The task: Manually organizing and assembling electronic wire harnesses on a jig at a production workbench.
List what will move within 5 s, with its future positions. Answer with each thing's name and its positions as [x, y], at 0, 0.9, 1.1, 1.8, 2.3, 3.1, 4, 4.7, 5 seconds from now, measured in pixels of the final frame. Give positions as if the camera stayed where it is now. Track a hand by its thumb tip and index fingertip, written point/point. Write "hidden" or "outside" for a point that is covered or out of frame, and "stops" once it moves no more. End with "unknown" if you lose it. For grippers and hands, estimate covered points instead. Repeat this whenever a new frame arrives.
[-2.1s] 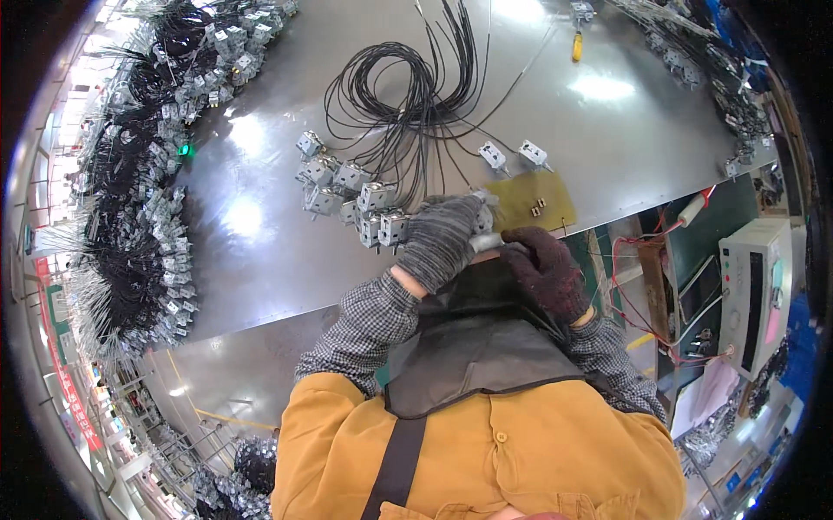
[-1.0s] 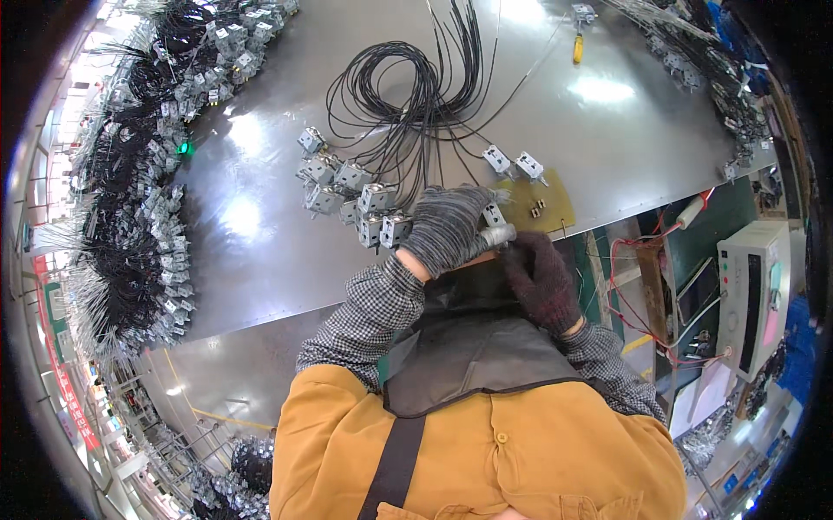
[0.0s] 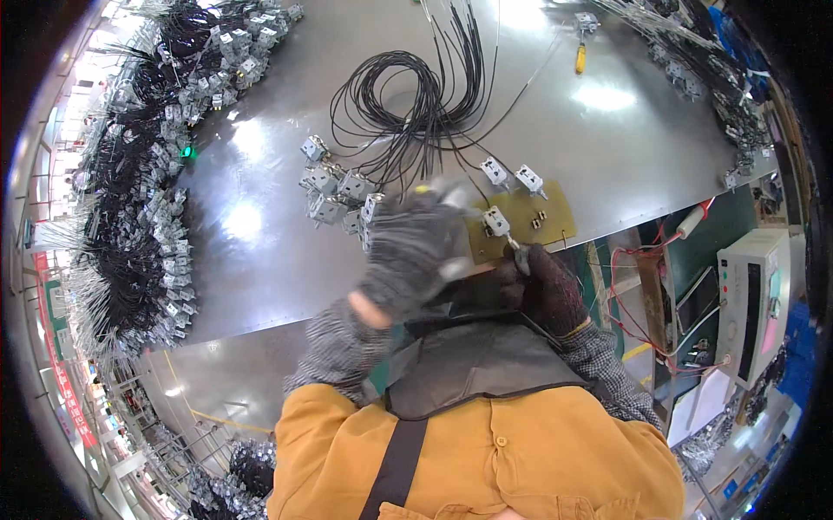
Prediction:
small metal knob tool: [521, 256] [517, 246] [517, 246] [521, 248] [523, 250] [534, 218] hidden hidden hidden
silver thermostat with wire: [496, 221] [507, 197] [507, 197] [507, 197] [507, 197] [544, 171] [521, 199] stops
silver thermostat with wire: hidden [484, 214] [489, 213] [496, 224] [499, 212] [545, 191] [516, 218] stops
left hand: [463, 254]/[460, 195] [505, 227]/[482, 208] [510, 226]/[484, 207] [517, 240]/[498, 206] [511, 228]/[487, 193] [507, 230]/[491, 203] stops
right hand: [526, 253]/[511, 260] [528, 253]/[527, 238] [510, 258]/[513, 238] [511, 263]/[518, 251] [515, 274]/[518, 262] [546, 219]/[542, 211] [511, 261]/[516, 241] [503, 267]/[506, 258] [508, 267]/[510, 262]

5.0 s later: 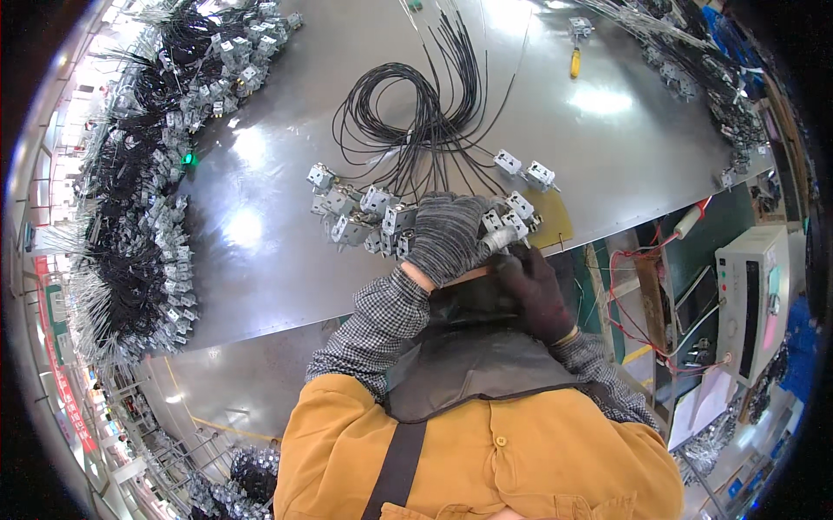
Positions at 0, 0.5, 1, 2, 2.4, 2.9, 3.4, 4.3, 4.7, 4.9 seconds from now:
small metal knob tool: hidden [518, 257] [529, 206] [500, 259] [505, 260] [511, 262] [507, 272] [512, 247] [505, 266] [509, 266]
silver thermostat with wire: [519, 204] [519, 204] [539, 169] [528, 177] stops
silver thermostat with wire: [514, 224] [514, 224] [541, 186] [527, 196] stops
silver thermostat with wire: [492, 221] [498, 219] [517, 187] [510, 192] stops
silver thermostat with wire: hidden hidden [481, 238] [485, 222] [489, 224] [492, 221] [471, 235] [501, 206] stops
left hand: [508, 240]/[490, 206] [496, 243]/[480, 199] [487, 256]/[482, 212] [497, 242]/[482, 208] [499, 245]/[482, 206] [504, 244]/[481, 205] [462, 252]/[459, 204] [501, 233]/[477, 212] [506, 243]/[479, 213] [507, 247]/[478, 213]
right hand: [506, 270]/[508, 266] [519, 268]/[514, 256] [527, 230]/[521, 209] [515, 259]/[494, 257] [500, 268]/[509, 250] [513, 255]/[515, 243] [521, 258]/[493, 260] [522, 254]/[520, 240] [508, 272]/[501, 268] [505, 268]/[510, 254]

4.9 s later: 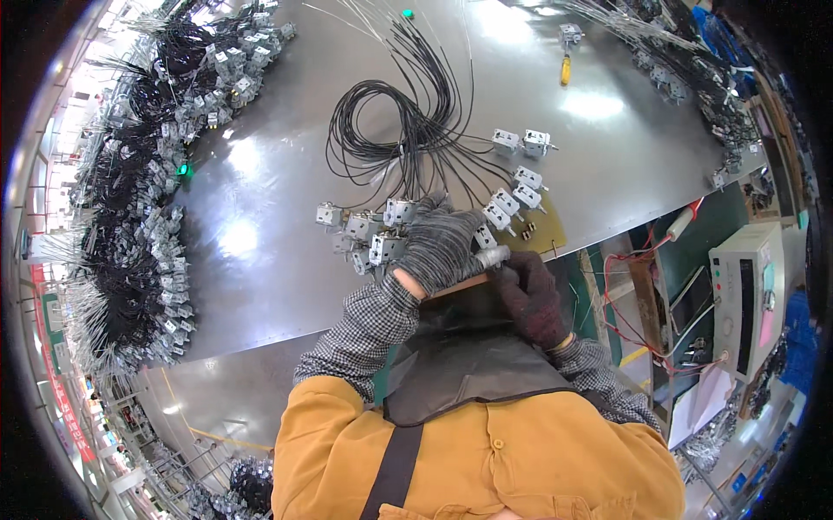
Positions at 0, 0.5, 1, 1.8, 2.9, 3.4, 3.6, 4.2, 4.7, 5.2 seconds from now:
small metal knob tool: [505, 274] [507, 276] [505, 275] [525, 229] [515, 227] [498, 260] hidden hidden hidden [503, 262]
silver thermostat with wire: [527, 196] [527, 196] [527, 196] [546, 162] [538, 184] stops
silver thermostat with wire: [505, 201] [505, 201] [505, 201] [530, 171] [525, 186] stops
silver thermostat with wire: [496, 216] [496, 216] [496, 216] [529, 186] [518, 202] stops
silver thermostat with wire: [484, 237] [487, 235] [481, 236] [527, 204] [510, 220] stops
left hand: [503, 255]/[474, 222] [506, 253]/[475, 224] [476, 217]/[459, 184] [466, 229]/[458, 205] [499, 250]/[479, 219] [492, 244]/[475, 220] [491, 245]/[476, 218] [501, 254]/[481, 222] [497, 248]/[481, 220] [474, 272]/[459, 236]
right hand: [501, 276]/[506, 262] [500, 282]/[505, 265] [517, 264]/[500, 277] [531, 230]/[518, 219] [527, 232]/[520, 222] [505, 272]/[506, 254] [498, 274]/[499, 252] [502, 277]/[503, 265] [500, 279]/[506, 258] [509, 262]/[495, 258]

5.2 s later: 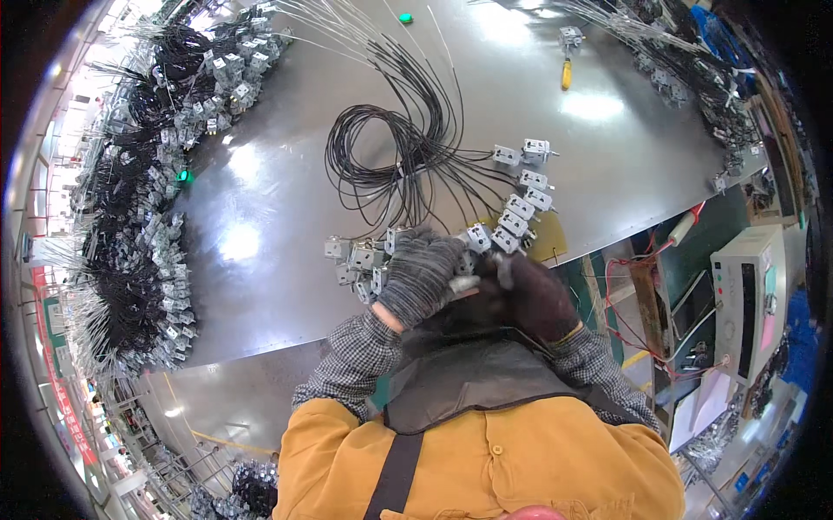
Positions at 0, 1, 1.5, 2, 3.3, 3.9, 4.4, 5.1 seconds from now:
silver thermostat with wire: [476, 238] [500, 192] stops
silver thermostat with wire: [462, 264] [482, 245] [483, 249] [483, 245] [492, 226] stops
left hand: [473, 280]/[458, 244] [492, 258]/[474, 232] [493, 264]/[476, 233] [497, 263]/[476, 232] [489, 256]/[469, 228] [495, 261]/[472, 231] [500, 261]/[476, 231] [468, 235]/[449, 191]
right hand: [508, 270]/[494, 266] [509, 284]/[514, 269] [493, 298]/[496, 282] [498, 288]/[499, 278] [522, 268]/[519, 250] [500, 296]/[502, 275] [505, 289]/[497, 282] [516, 274]/[488, 281]

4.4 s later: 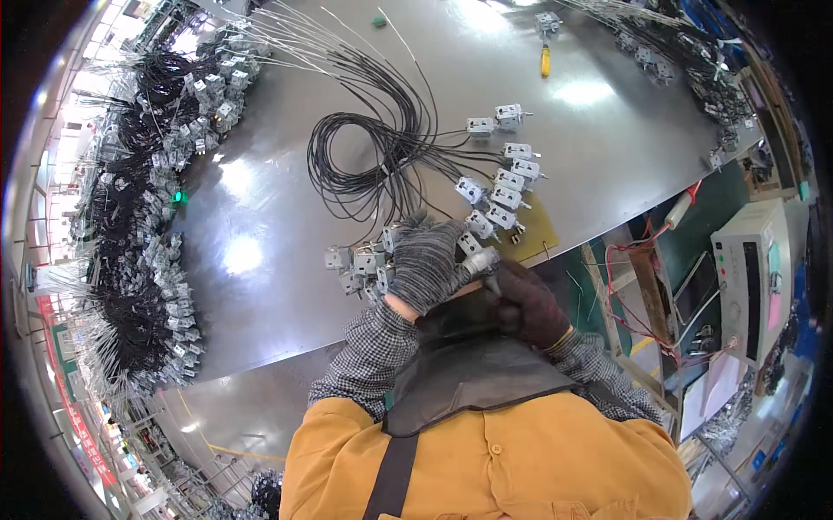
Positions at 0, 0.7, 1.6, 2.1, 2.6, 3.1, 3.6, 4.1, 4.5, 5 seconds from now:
small metal knob tool: [491, 282] [490, 278] [510, 217] [501, 250] [492, 280] [493, 283] [504, 274] [520, 235] [523, 212] [492, 270]
silver thermostat with wire: [479, 224] [479, 224] [511, 192] [499, 214] [499, 214] [499, 214] [499, 214] [508, 189] [517, 159] [507, 187]
silver thermostat with wire: [469, 244] [458, 244] [492, 203] [482, 224] [482, 224] [482, 224] [482, 224] [494, 200] [506, 172] [491, 200]
silver thermostat with wire: hidden hidden [469, 242] [462, 238] [466, 246] [470, 243] [464, 239] [481, 212] [495, 186] [472, 209]
silver thermostat with wire: hidden hidden hidden hidden hidden hidden hidden [446, 265] [464, 246] [467, 247]
left hand: [490, 259]/[465, 231] [455, 235]/[432, 193] [478, 248]/[465, 220] [478, 250]/[463, 226] [483, 260]/[461, 239] [485, 256]/[462, 234] [466, 286]/[447, 227] [460, 285]/[441, 241] [480, 260]/[465, 226] [480, 256]/[466, 233]
right hand: [497, 287]/[490, 280] [509, 271]/[481, 280] [520, 230]/[512, 217] [482, 278]/[487, 258] [485, 288]/[492, 267] [486, 291]/[490, 271] [495, 295]/[496, 268] [529, 228]/[501, 226] [531, 206]/[509, 201] [504, 278]/[504, 263]

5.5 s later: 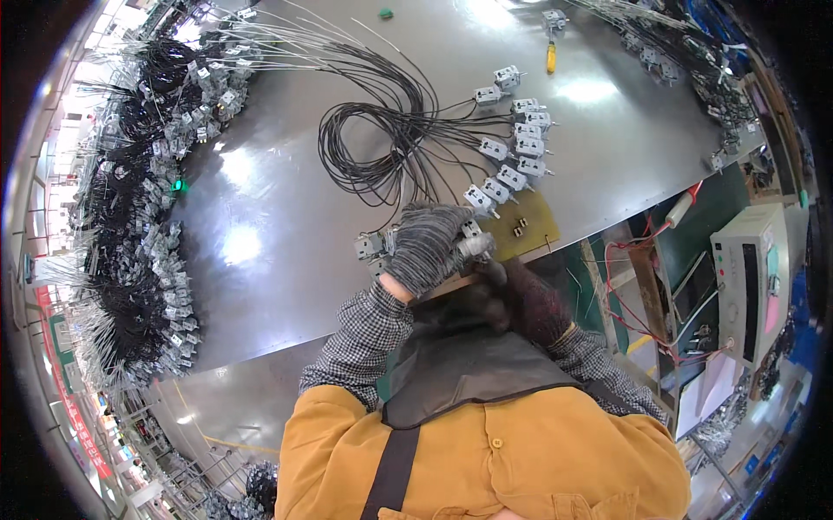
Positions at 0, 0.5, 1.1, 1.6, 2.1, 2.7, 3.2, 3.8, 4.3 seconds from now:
left hand: [488, 243]/[475, 217] [490, 244]/[474, 217] [489, 244]/[471, 216] [488, 242]/[468, 217] [485, 250]/[470, 219] [485, 244]/[470, 216] [489, 253]/[472, 220] [489, 252]/[472, 222] [480, 267]/[467, 216]
right hand: [493, 276]/[485, 267] [492, 280]/[493, 262] [487, 283]/[490, 259] [484, 281]/[487, 263] [499, 273]/[480, 272] [500, 266]/[484, 261] [495, 286]/[496, 260] [495, 287]/[493, 267] [500, 295]/[494, 271]

